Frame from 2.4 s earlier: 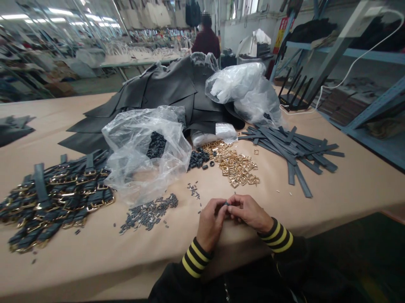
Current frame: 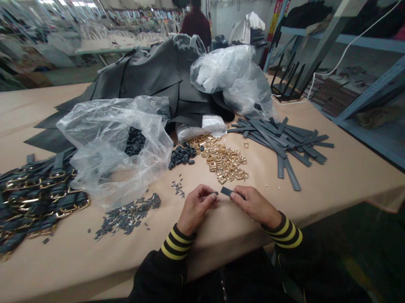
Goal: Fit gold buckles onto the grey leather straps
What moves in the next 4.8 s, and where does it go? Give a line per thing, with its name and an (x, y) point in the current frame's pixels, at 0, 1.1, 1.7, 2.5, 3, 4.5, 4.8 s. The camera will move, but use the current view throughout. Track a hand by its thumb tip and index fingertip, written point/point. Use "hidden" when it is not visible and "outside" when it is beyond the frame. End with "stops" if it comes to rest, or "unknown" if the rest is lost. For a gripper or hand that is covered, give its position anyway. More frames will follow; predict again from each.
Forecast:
grey leather strap: (229, 193) (225, 194) (220, 200) (221, 197) (220, 198) (220, 190) (217, 191)
left hand: (217, 196)/(215, 194) (218, 196)/(216, 196) (213, 195)/(213, 194) (217, 198)/(216, 201) (209, 190)/(208, 196) (214, 196)/(214, 202) (213, 197)/(211, 205)
right hand: (231, 196)/(235, 205) (225, 194)/(229, 204) (222, 202)/(227, 210) (219, 201)/(218, 198) (226, 202)/(227, 207) (215, 199)/(219, 205) (221, 194)/(218, 195)

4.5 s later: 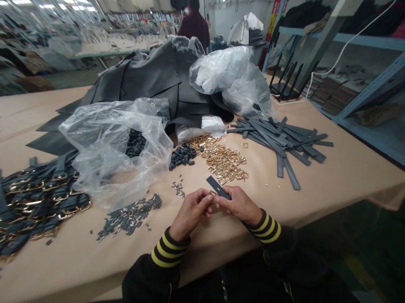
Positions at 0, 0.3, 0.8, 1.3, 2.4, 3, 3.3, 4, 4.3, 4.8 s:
grey leather strap: (220, 189) (217, 191) (219, 201) (214, 200) (213, 201) (211, 202) (211, 202) (220, 213) (213, 209) (203, 201)
gold buckle: (213, 194) (211, 195) (208, 195) (221, 204) (217, 205) (218, 202) (219, 201) (212, 208) (203, 206) (194, 202)
left hand: (214, 196)/(214, 202) (213, 197)/(211, 205) (205, 191)/(205, 199) (223, 201)/(223, 219) (216, 202)/(212, 204) (217, 203)/(214, 203) (218, 204)/(216, 203) (217, 213)/(211, 211) (209, 208)/(201, 209) (201, 199)/(201, 203)
right hand: (215, 199)/(219, 205) (221, 194)/(218, 195) (226, 205)/(223, 205) (220, 203)/(224, 207) (222, 204)/(222, 205) (219, 206)/(222, 202) (218, 206)/(222, 202) (216, 210)/(217, 208) (219, 210)/(218, 208) (206, 199)/(206, 199)

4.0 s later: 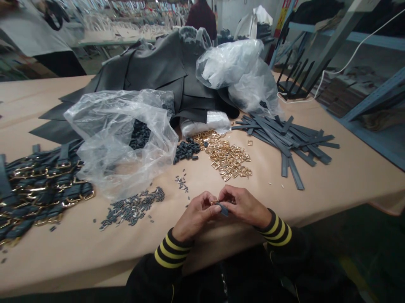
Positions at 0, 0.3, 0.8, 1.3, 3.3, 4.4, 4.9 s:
grey leather strap: (223, 209) (217, 204) (206, 195) (208, 189) (231, 188) hidden hidden
gold buckle: (215, 203) (206, 201) (198, 196) (190, 192) hidden hidden hidden
small dark keeper loop: (195, 157) (195, 157) (195, 157) (194, 161) (218, 198) hidden hidden
left hand: (221, 208)/(215, 206) (213, 203)/(205, 203) (204, 193)/(204, 198) (199, 190)/(198, 195) (214, 198)/(215, 203) unknown
right hand: (219, 205)/(220, 203) (222, 206)/(221, 204) (209, 194)/(209, 194) (196, 163)/(196, 162) (219, 199)/(218, 200) unknown

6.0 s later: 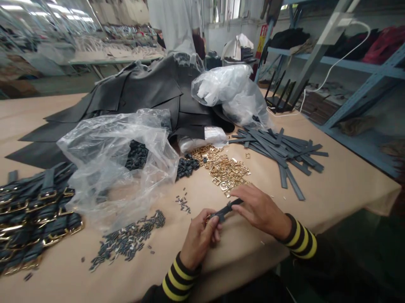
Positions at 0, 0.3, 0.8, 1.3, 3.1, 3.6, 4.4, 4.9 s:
grey leather strap: (227, 209) (230, 217) (225, 221) (225, 223) hidden hidden hidden hidden
grey leather strap: hidden hidden hidden hidden hidden hidden (229, 220) (237, 223)
right hand: (235, 208)/(230, 201) (238, 222)/(242, 225) (233, 223)/(238, 233) (228, 225)/(238, 232) (220, 185)/(220, 171) (270, 158)/(269, 156) (229, 225)/(234, 227) (225, 206)/(220, 219)

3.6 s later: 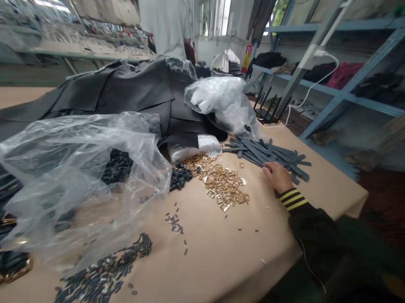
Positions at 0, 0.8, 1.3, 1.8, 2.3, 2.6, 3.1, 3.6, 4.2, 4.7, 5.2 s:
grey leather strap: hidden (231, 241) (240, 244) (219, 230) (220, 231) (222, 222) (222, 221) (218, 224) (222, 223) (222, 230) (224, 230)
small dark keeper loop: hidden hidden hidden hidden hidden hidden (178, 186) (209, 223) (218, 221) (220, 231) hidden
right hand: (265, 169)/(264, 166) (232, 247)/(236, 249) (226, 224)/(221, 240) (225, 234)/(223, 234) (223, 237)/(219, 236) (225, 230)/(225, 230) (225, 225)/(227, 236) (222, 227)/(225, 235) (224, 227)/(229, 238) (224, 232)/(225, 238) (226, 234)/(225, 238)

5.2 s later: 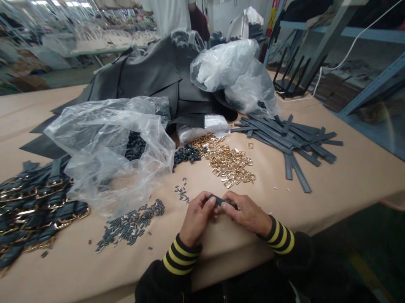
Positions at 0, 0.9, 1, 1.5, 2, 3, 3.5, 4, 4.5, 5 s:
grey leather strap: (222, 202) (236, 184) (231, 186) (228, 191) (228, 194) (219, 207) (224, 206) (223, 205) (221, 206) (221, 209)
gold buckle: hidden (218, 183) (220, 191) (215, 200) (217, 204) (210, 200) (217, 205) (217, 202) (214, 201) (217, 210)
left hand: (216, 200)/(216, 204) (221, 184)/(216, 187) (222, 192)/(218, 196) (219, 203)/(217, 206) (220, 209)/(220, 212) (210, 204)/(212, 196) (216, 211)/(218, 211) (215, 207)/(215, 209) (211, 205)/(210, 206) (216, 211)/(215, 215)
right hand: (223, 205)/(223, 209) (230, 192)/(230, 194) (226, 195)/(226, 196) (221, 202)/(221, 202) (220, 206)/(221, 208) (224, 211)/(223, 213) (220, 210)/(217, 209) (220, 207)/(218, 208) (221, 209)/(216, 212) (220, 214)/(218, 214)

